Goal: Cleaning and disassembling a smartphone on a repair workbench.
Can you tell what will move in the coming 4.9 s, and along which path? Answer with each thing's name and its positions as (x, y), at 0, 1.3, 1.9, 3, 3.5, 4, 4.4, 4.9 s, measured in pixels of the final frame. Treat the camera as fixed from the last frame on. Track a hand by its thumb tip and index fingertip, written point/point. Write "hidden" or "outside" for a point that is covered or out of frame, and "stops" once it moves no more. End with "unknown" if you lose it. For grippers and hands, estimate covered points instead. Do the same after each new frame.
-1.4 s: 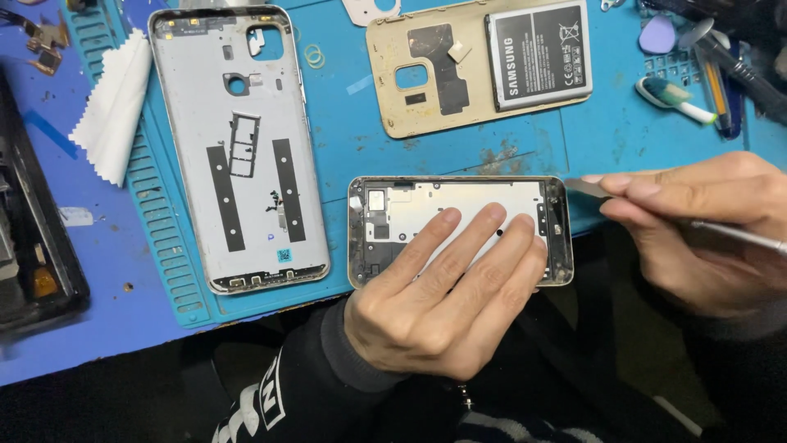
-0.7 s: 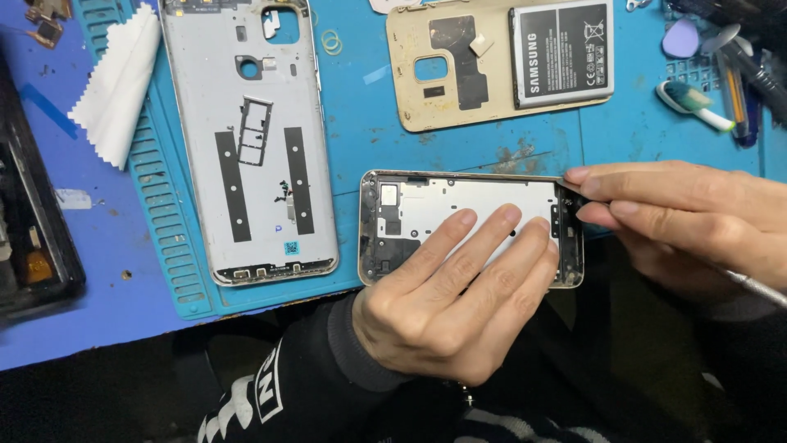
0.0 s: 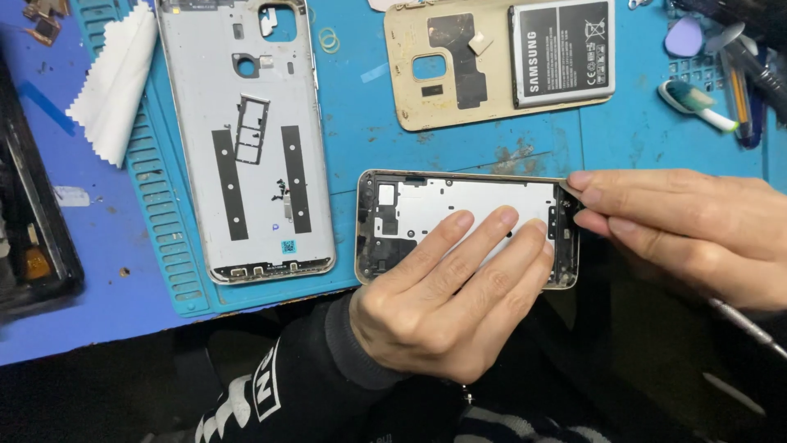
metal pry tool: (676, 271) (665, 253) (676, 251) (678, 246) (706, 225) (680, 200) (653, 174) (599, 204)
right hand: (608, 223)/(606, 211) (587, 216)/(604, 212) (593, 221)/(607, 211) (597, 211)/(614, 206) (670, 189)/(655, 185) unknown

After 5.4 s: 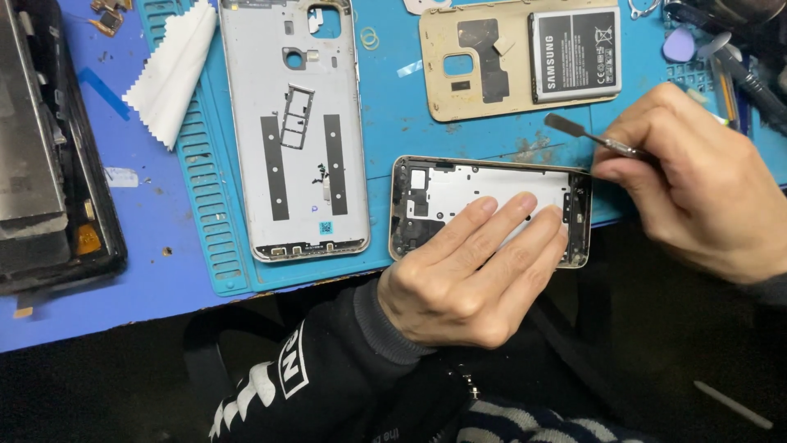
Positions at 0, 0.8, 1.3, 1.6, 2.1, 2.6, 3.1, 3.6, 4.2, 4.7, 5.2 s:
metal pry tool: (658, 161) (662, 158) (652, 161) (717, 149) (661, 153) (715, 160) (684, 221) (682, 220) (682, 229) (667, 203) (677, 194)
left hand: (526, 255)/(552, 227) (526, 255)/(553, 227) (526, 256)/(555, 226) (526, 255)/(555, 229) (529, 257)/(557, 229) (548, 251)/(561, 227) (524, 257)/(553, 235) (519, 259)/(549, 235) (526, 265)/(556, 239) (534, 254)/(563, 223) (535, 256)/(563, 225)
right hand: (605, 166)/(618, 152) (594, 167)/(588, 134) (595, 167)/(602, 150) (654, 145)/(663, 151) (635, 146)/(626, 119) (680, 173)/(692, 148) (617, 201)/(612, 194) (619, 205)/(615, 193) (611, 203)/(607, 193) (611, 192)/(598, 174) (616, 184)/(606, 171)

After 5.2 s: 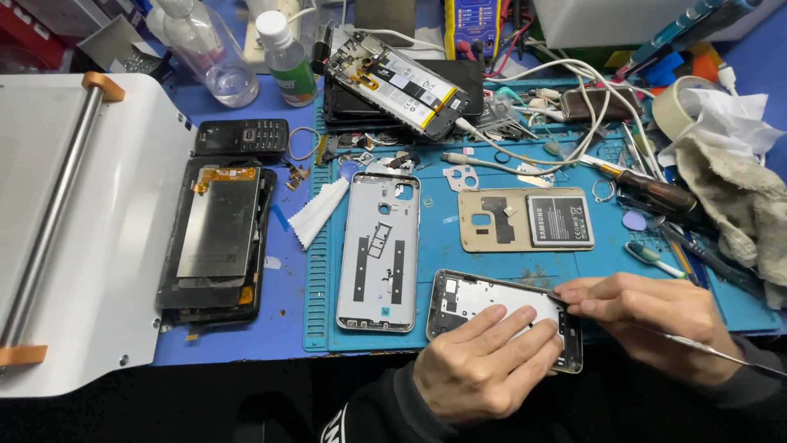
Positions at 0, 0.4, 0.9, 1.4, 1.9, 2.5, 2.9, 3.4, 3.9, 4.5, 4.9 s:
metal pry tool: (646, 329) (644, 324) (643, 336) (631, 343) (628, 336) (619, 326) (616, 316) (622, 333) (598, 327) (572, 319) (605, 317)
opened smartphone frame with silver plate: (504, 320) (503, 318) (489, 318) (491, 323) (493, 321) (495, 316) (478, 309) (484, 320) stops
left hand: (536, 361)/(553, 337) (533, 357)/(552, 332) (521, 353)/(536, 336) (518, 358)/(537, 339) (524, 358)/(537, 337) (530, 356)/(539, 333) (510, 342)/(522, 322) (513, 349)/(526, 333) stops
right hand: (600, 320)/(588, 308) (600, 315)/(588, 305) (585, 321)/(582, 308) (589, 328)/(576, 313) (583, 324)/(573, 307) (589, 320)/(571, 301) (562, 302)/(557, 293) (586, 332)/(566, 315) (630, 310)/(613, 292) (543, 295)/(543, 290) (559, 300)/(561, 292)

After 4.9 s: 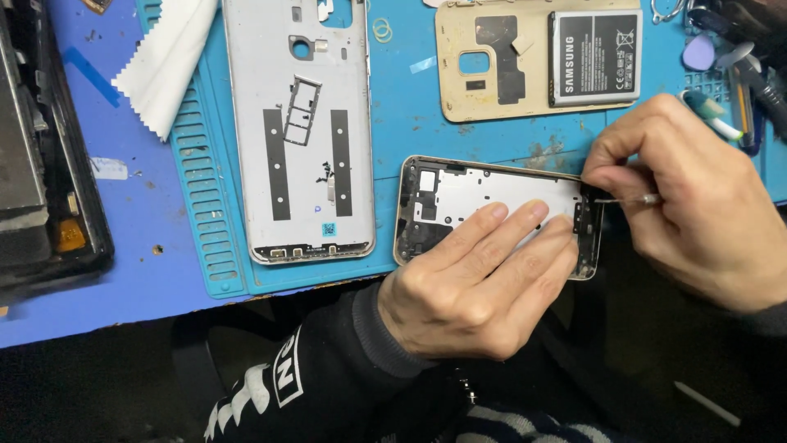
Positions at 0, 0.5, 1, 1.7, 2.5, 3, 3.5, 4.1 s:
metal pry tool: (670, 201) (721, 168) (775, 163) (681, 240) (682, 243) (680, 238) (682, 231) (684, 228)
right hand: (596, 172)/(607, 163) (650, 138)/(668, 144) (695, 147)/(706, 133) (615, 202)/(621, 199) (636, 238)/(611, 214) (635, 232)/(614, 211) (631, 222)/(617, 206) (640, 232)/(618, 209)

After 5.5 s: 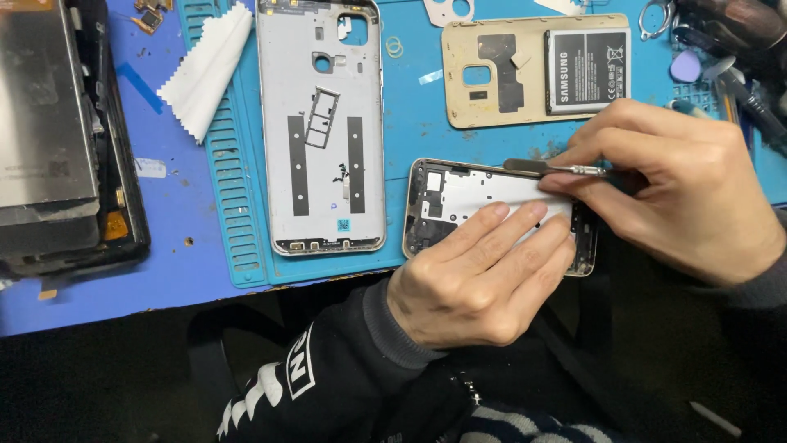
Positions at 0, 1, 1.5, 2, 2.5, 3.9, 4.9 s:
metal pry tool: (621, 174) (707, 158) (759, 176) (712, 178) (671, 238) (666, 233) (645, 169)
right hand: (569, 183)/(560, 159) (636, 152)/(660, 162) (759, 140)/(704, 143) (648, 170)/(673, 155) (611, 207)/(620, 205) (598, 213)/(606, 202) (604, 171)/(588, 147)

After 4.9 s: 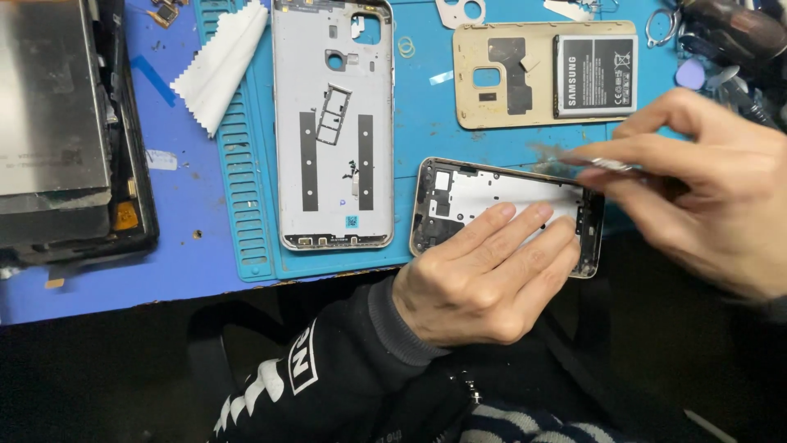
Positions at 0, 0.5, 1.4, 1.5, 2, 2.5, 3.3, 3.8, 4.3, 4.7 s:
metal pry tool: (646, 170) (588, 188) (600, 170) (597, 177) (616, 170) (597, 175) (684, 163) (713, 166) (669, 246) (658, 247)
right hand: (606, 172)/(591, 148) (570, 174)/(563, 165) (559, 190)/(550, 152) (556, 188)/(549, 160) (575, 177)/(579, 164) (551, 193)/(542, 154) (633, 162)/(653, 164) (679, 200)/(672, 160) (587, 214)/(600, 209) (588, 217)/(584, 204)

